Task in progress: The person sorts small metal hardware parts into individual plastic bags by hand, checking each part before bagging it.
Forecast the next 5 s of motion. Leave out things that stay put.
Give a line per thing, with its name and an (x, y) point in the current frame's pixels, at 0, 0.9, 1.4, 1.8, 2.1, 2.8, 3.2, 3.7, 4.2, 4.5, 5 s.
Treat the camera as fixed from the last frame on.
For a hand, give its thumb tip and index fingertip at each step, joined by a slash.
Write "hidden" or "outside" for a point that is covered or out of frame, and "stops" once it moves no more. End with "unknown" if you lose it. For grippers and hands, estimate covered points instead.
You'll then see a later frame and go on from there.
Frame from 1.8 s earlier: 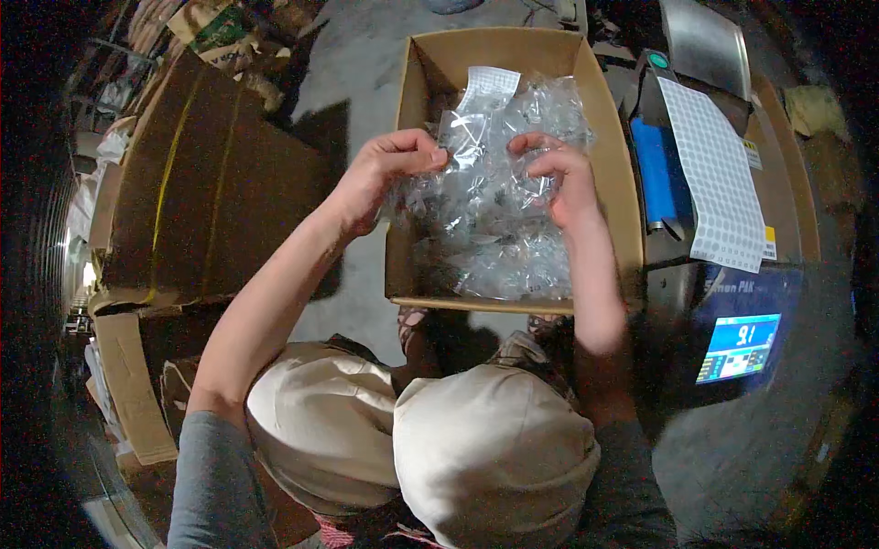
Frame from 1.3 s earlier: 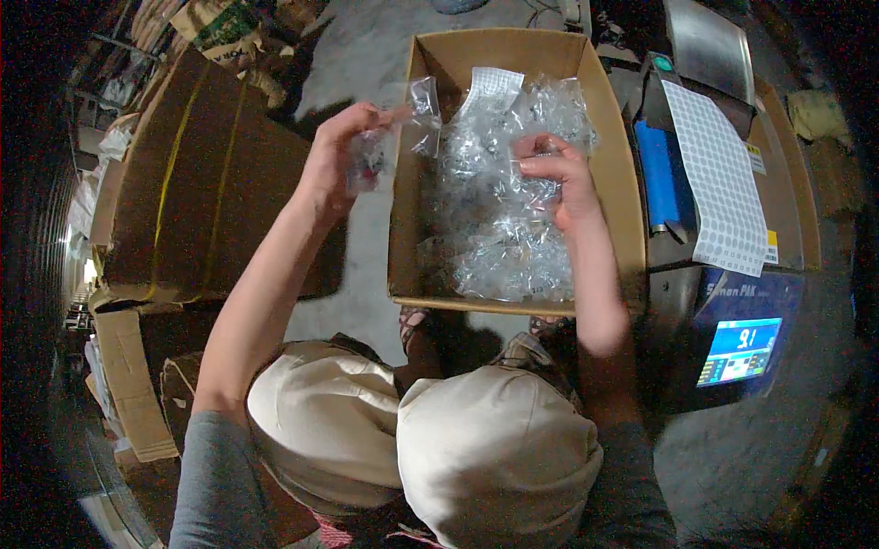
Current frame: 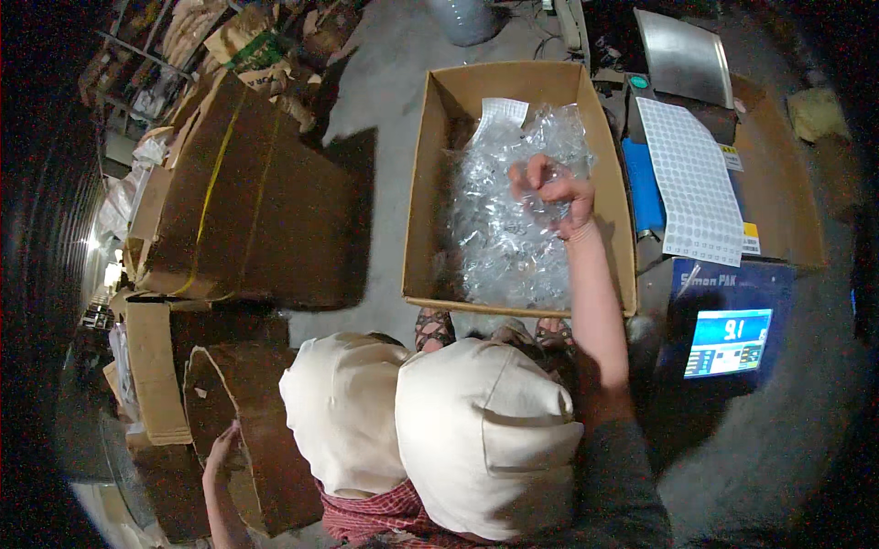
bunch of small clear hardware bags: (548, 196) (497, 180) (473, 196) (485, 182) (484, 178) (490, 186) (485, 186) (479, 192) (330, 219) (182, 390) hidden
left hand: (222, 414)/(210, 395) (417, 133)/(433, 135) (466, 198)/(472, 192) (451, 188)/(466, 174) (455, 184)/(465, 175) (467, 186)/(472, 166) (476, 182)/(477, 159) (469, 177)/(479, 178) (297, 192)/(314, 193) (163, 373)/(165, 372) (200, 306)/(188, 266)
right hand: (548, 193)/(542, 185) (498, 202)/(488, 152) (509, 195)/(501, 135) (529, 178)/(525, 141) (532, 172)/(524, 137) (552, 151)/(499, 130) (568, 136)/(500, 123) (537, 146)/(484, 134) (483, 206)/(499, 181) (482, 296)/(478, 257) (509, 198)/(509, 193)

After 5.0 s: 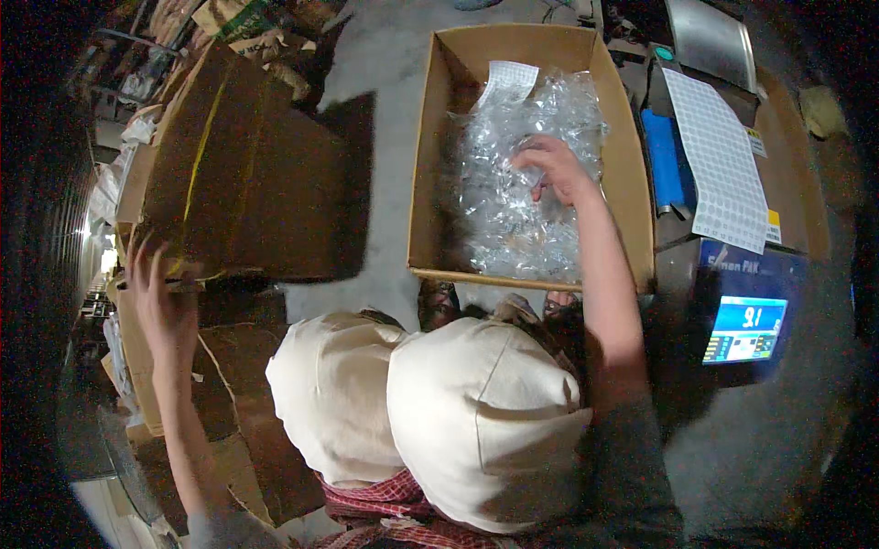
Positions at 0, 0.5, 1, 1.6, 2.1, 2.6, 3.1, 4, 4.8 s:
bunch of small clear hardware bags: (525, 167) (512, 159) (507, 153) (492, 158) (490, 156) (472, 152) (482, 178) (380, 159) hidden
left hand: (184, 291)/(169, 249) (492, 119)/(499, 119) (437, 124)/(460, 136) (473, 143)/(481, 146) (465, 136)/(465, 137) (449, 118)/(451, 121) (488, 160)/(483, 153) (352, 148)/(360, 142) (190, 394)/(175, 368)
right hand: (517, 163)/(516, 159) (509, 159)/(498, 144) (520, 145)/(509, 131) (524, 121)/(503, 132) (538, 126)/(505, 115) (528, 115)/(500, 135) (502, 131)/(479, 179) (520, 134)/(513, 128) (526, 186)/(525, 176)

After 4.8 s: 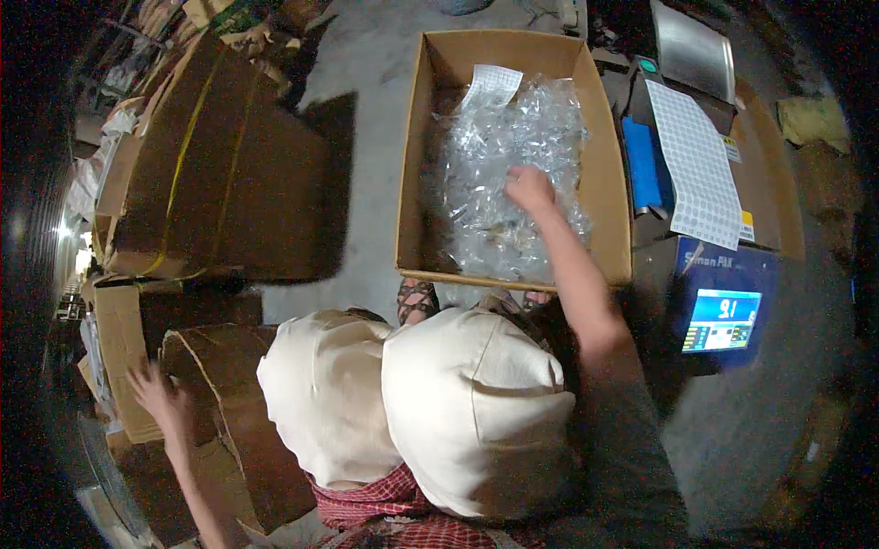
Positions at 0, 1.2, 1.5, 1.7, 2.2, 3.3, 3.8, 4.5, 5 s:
bunch of small clear hardware bags: (511, 192) (516, 148) (508, 154) (507, 153) (509, 156) (494, 136) (508, 172) (504, 187) (474, 152)
left hand: (179, 390)/(165, 363) (452, 89)/(482, 104) (475, 126)/(490, 132) (460, 118)/(476, 125) (472, 168)/(490, 148) (426, 98)/(440, 106) (454, 158)/(460, 152) (503, 168)/(503, 158) (442, 146)/(436, 136)
right hand: (516, 191)/(515, 181) (526, 172)/(525, 160) (527, 171)/(522, 160) (536, 165)/(530, 151) (544, 163)/(540, 147) (537, 164)/(529, 146) (570, 162)/(564, 148) (519, 162)/(505, 145) (523, 126)/(494, 123)

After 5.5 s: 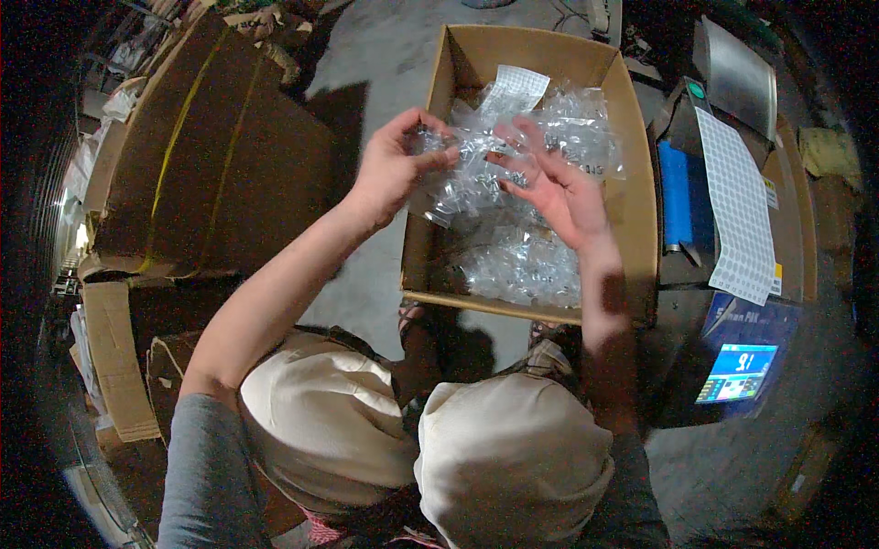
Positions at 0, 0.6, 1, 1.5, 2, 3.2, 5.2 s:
bunch of small clear hardware bags: (494, 162) (495, 154) (236, 175) (127, 416) hidden hidden hidden
bunch of small clear hardware bags: hidden hidden hidden hidden hidden (504, 154) (458, 164)
left hand: (457, 157)/(447, 140) (463, 152)/(434, 134) (203, 231)/(167, 222) (134, 436)/(128, 434) (142, 400)/(125, 373) (492, 159)/(499, 161) (458, 146)/(461, 138)
right hand: (549, 146)/(520, 124) (528, 139)/(499, 117) (276, 152)/(260, 135) (120, 413)/(121, 387) (214, 207)/(210, 178) (540, 126)/(537, 128) (536, 175)/(540, 164)

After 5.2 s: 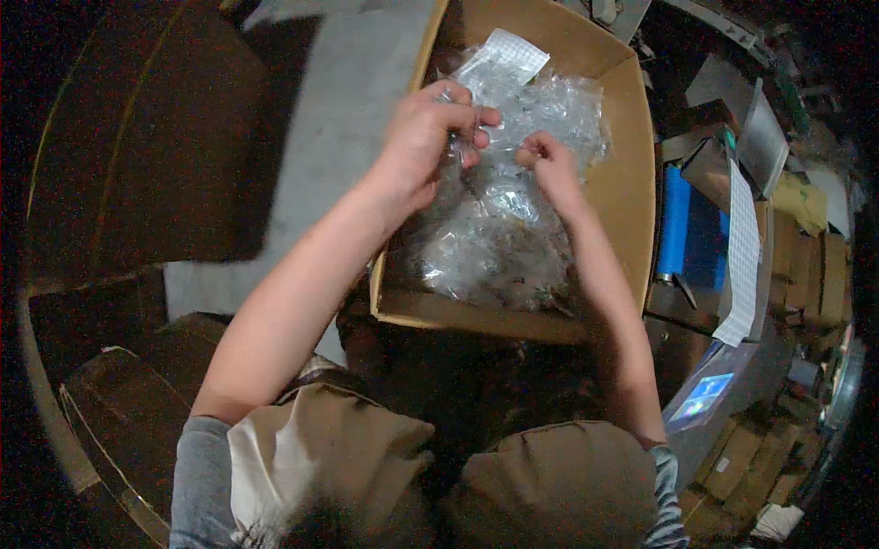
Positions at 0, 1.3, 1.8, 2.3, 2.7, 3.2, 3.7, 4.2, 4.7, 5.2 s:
bunch of small clear hardware bags: (464, 140) (534, 146) (322, 136) hidden hidden hidden hidden hidden hidden hidden
bunch of small clear hardware bags: hidden hidden hidden (454, 226) (609, 154) (819, 324) (790, 227) (731, 234) (716, 220) (701, 210)
left hand: (473, 117)/(474, 105) (517, 124)/(512, 131) (281, 126)/(296, 99) unknown
right hand: (518, 159)/(523, 147) (568, 120)/(558, 113) (445, 255)/(447, 205) (473, 240)/(468, 223) (621, 136)/(619, 119) unknown

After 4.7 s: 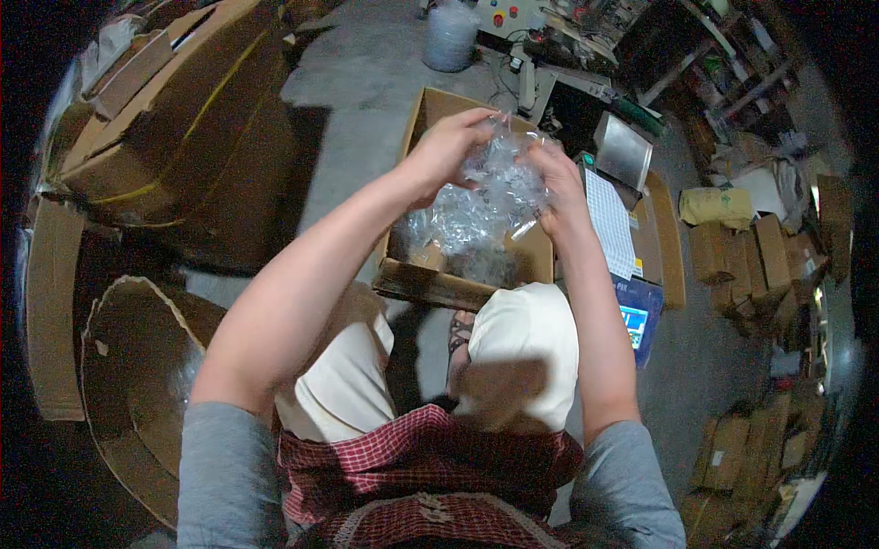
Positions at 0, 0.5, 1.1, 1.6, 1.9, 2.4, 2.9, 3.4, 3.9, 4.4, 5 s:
bunch of small clear hardware bags: (508, 167) (500, 166) (502, 162) (501, 159) (510, 165) (495, 161) (512, 185) (509, 176) (514, 183) (493, 165) (487, 158)
left hand: (492, 130)/(498, 117) (479, 123)/(484, 116) (483, 130)/(485, 136) (465, 115)/(471, 108) (468, 122)/(468, 109) (505, 135)/(497, 130) (487, 180)/(496, 169) (493, 170)/(499, 146) (499, 173)/(504, 157) (486, 171)/(487, 133) (472, 166)/(472, 131)
right hand: (523, 157)/(525, 149) (525, 150)/(524, 146) (532, 134)/(528, 134) (536, 154)/(532, 129) (554, 158)/(537, 118) (505, 162)/(506, 144) (560, 139)/(564, 126) (558, 138)/(569, 124) (580, 144)/(586, 121) (518, 136)/(524, 120) (543, 124)/(534, 114)

